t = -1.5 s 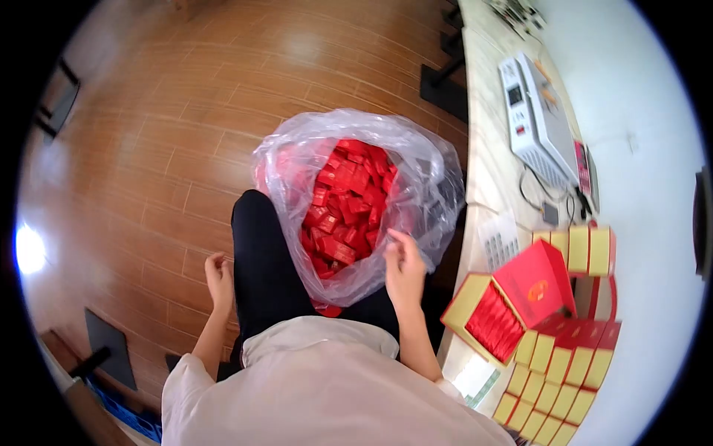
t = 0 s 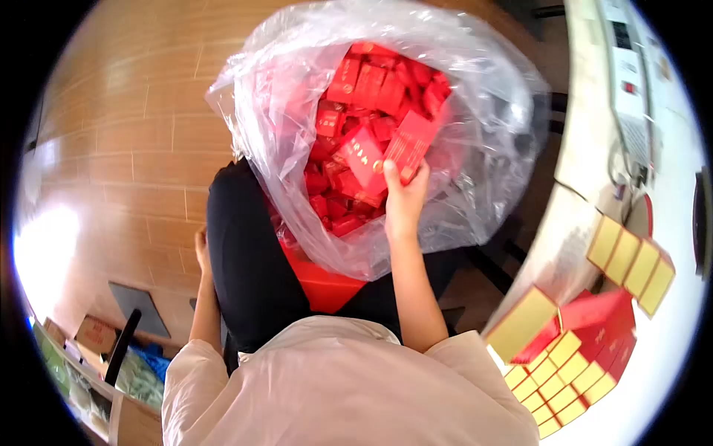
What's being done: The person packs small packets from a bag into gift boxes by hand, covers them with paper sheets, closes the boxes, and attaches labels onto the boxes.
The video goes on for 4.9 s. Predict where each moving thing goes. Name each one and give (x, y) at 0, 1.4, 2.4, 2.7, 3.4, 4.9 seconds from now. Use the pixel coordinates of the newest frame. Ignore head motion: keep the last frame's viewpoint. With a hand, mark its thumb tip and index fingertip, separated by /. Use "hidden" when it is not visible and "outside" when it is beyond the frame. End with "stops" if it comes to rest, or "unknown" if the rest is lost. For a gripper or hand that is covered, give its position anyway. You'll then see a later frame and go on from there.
bunch of small red packets: (390, 151) (528, 417) (564, 347) (562, 344) (558, 342) (558, 336)
left hand: (204, 230)/(202, 226) outside/(538, 408) (543, 358)/(553, 349) (550, 351)/(553, 344) stops
right hand: (388, 163)/(410, 153) (524, 424)/(539, 411) (571, 354)/(583, 357) (563, 352)/(572, 352) (566, 353)/(565, 351) (573, 341)/(567, 334)

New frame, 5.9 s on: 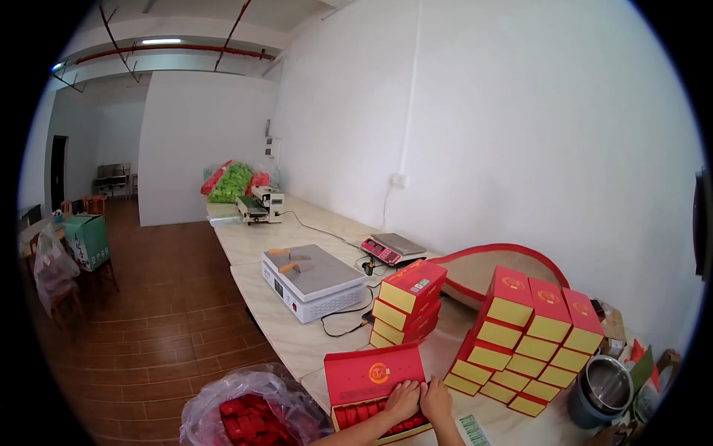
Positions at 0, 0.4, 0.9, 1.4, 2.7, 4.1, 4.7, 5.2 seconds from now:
translucent paper sheet with red logo: hidden hidden hidden hidden outside (403, 430) (392, 409) (394, 410)
left hand: (420, 397)/(418, 392) (418, 397)/(418, 392) (413, 381)/(412, 377) (403, 422)/(397, 398) (403, 420)/(403, 398) (379, 423)/(377, 418) (350, 417)/(337, 396) (338, 410)/(321, 389)
right hand: (422, 385)/(434, 376) (423, 387)/(432, 377) (411, 391)/(429, 374) (403, 388)/(418, 367) outside (434, 437)/(439, 433) (430, 387)/(431, 385) (428, 387)/(433, 383)

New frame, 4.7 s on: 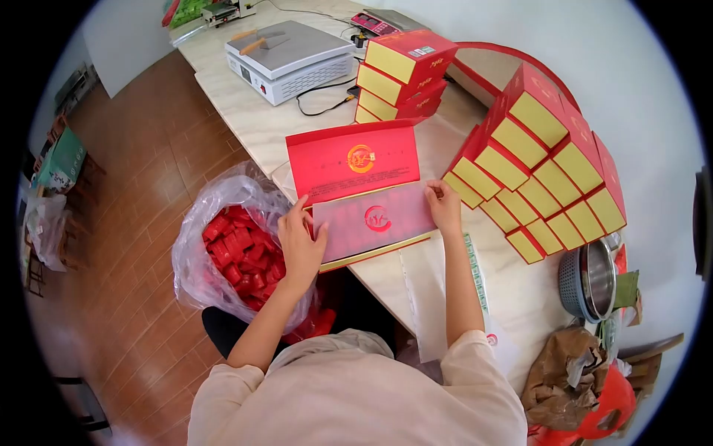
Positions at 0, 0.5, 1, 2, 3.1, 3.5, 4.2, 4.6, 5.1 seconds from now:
red and gold gift box: (368, 214) (371, 213) (388, 224) (372, 224) stops
white sheet of QR code labels: hidden hidden (343, 162) (318, 170) (327, 170) (327, 170) (326, 170) (321, 176) (317, 173)
small QR code label: hidden hidden hidden hidden hidden hidden hidden (303, 160) (318, 147)
left hand: (323, 227)/(305, 199) (310, 217)/(287, 190) (352, 213)/(342, 186) (308, 177)/(302, 164) (315, 168)/(306, 156) (317, 168)/(311, 159) (306, 168)/(302, 167) (289, 166)/(289, 164) (315, 208)/(311, 198)
right hand: (426, 189)/(427, 185) (423, 188)/(429, 183) (501, 171)/(483, 168) (326, 158)/(324, 146) (336, 164)/(337, 153) (332, 167)/(335, 154) (330, 166)/(333, 155) (305, 153)/(308, 152) (325, 146)/(323, 144)

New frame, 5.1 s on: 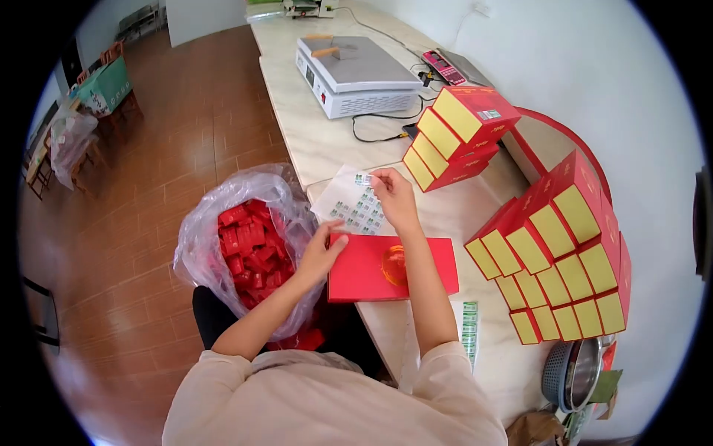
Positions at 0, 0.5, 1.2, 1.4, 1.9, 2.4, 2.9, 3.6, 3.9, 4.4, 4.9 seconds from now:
red and gold gift box: (392, 268) (393, 273) (393, 274) (393, 274) (393, 274) (392, 273) (393, 274) (395, 273) (389, 271) (410, 251) (397, 247)
small QR code label: (364, 180) (340, 256) (338, 260) (338, 260) (337, 259) (336, 260) (341, 259) (341, 259) (341, 259) hidden hidden
left hand: (343, 238)/(341, 225) (321, 250)/(341, 251) (322, 249)/(341, 253) (321, 250)/(341, 253) (324, 254)/(341, 253) (332, 259)/(342, 252) (330, 252)/(341, 253) (308, 246)/(332, 253) (317, 269)/(338, 275) (339, 276)/(360, 255) (350, 294)/(349, 257)
right hand: (372, 180)/(371, 178) (350, 251)/(348, 232) (350, 252)/(349, 235) (350, 253)/(349, 235) (349, 252)/(347, 235) (347, 254)/(346, 235) (365, 246)/(370, 224) (369, 241)/(370, 229) (342, 299)/(347, 274) (393, 284)/(435, 266) (469, 251)/(462, 247)

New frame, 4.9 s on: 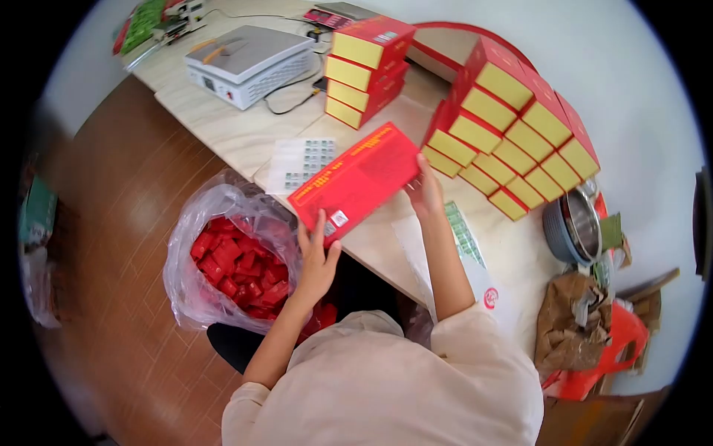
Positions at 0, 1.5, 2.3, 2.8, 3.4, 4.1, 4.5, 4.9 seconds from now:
small green and white label: hidden (475, 245) (432, 190) (357, 203) stops
left hand: (338, 242)/(320, 211) (432, 273)/(440, 248) (408, 260)/(416, 242) (339, 228)/(334, 212) (340, 228)/(335, 212) (345, 235)/(350, 206) (348, 236)/(352, 206) (374, 233)/(367, 196)
right hand: (421, 156)/(414, 156) (476, 245)/(477, 243) (442, 185)/(441, 183) (361, 195)/(362, 193) (362, 194)/(362, 192) (361, 194)/(362, 192) (363, 194)/(363, 191) (392, 172)/(388, 169)

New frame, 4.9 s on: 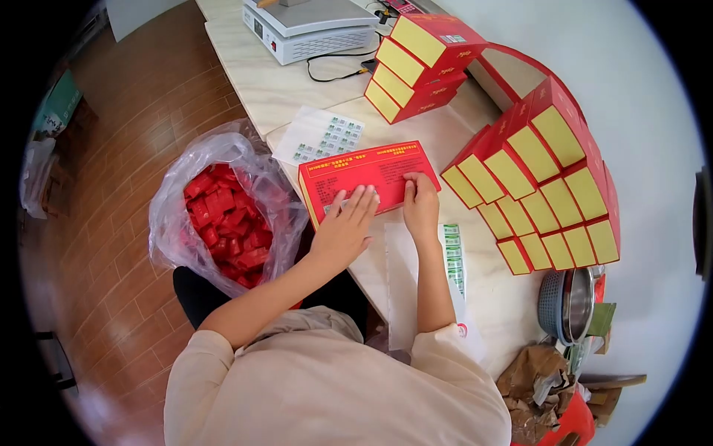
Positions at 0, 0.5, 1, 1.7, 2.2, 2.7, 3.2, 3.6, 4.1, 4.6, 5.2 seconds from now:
red and gold gift box: (369, 181) (368, 182) (359, 195) (447, 66) (467, 28) (459, 18) stops
small QR code label: hidden hidden hidden hidden (491, 31) (477, 19) (477, 18) (477, 18) (477, 18) (477, 18) hidden
small green and white label: (362, 201) (365, 200) (344, 232) (476, 108) hidden hidden hidden hidden hidden hidden hidden
red and gold gift box: (558, 125) (558, 125) (558, 125) (558, 125) (558, 125) (558, 125) (558, 118) (555, 116) (501, 126) (345, 196) (376, 209)
left hand: (368, 239)/(375, 198) (349, 210)/(348, 180) (302, 214)/(285, 200) (334, 191)/(339, 170) (361, 230)/(365, 207) (360, 229)/(367, 207) (360, 229)/(366, 209) (359, 229)/(362, 208) (348, 226)/(351, 201) (282, 194)/(277, 174) (307, 213)/(292, 196)
right hand: (410, 183)/(408, 177) (440, 187)/(448, 179) (426, 204)/(444, 187) (457, 142)/(470, 121) (482, 30)/(482, 40) (463, 16)/(483, 35) (566, 90)/(580, 103) (540, 87)/(565, 99) (498, 181)/(548, 132) (379, 263)/(372, 202) (444, 218)/(453, 198)

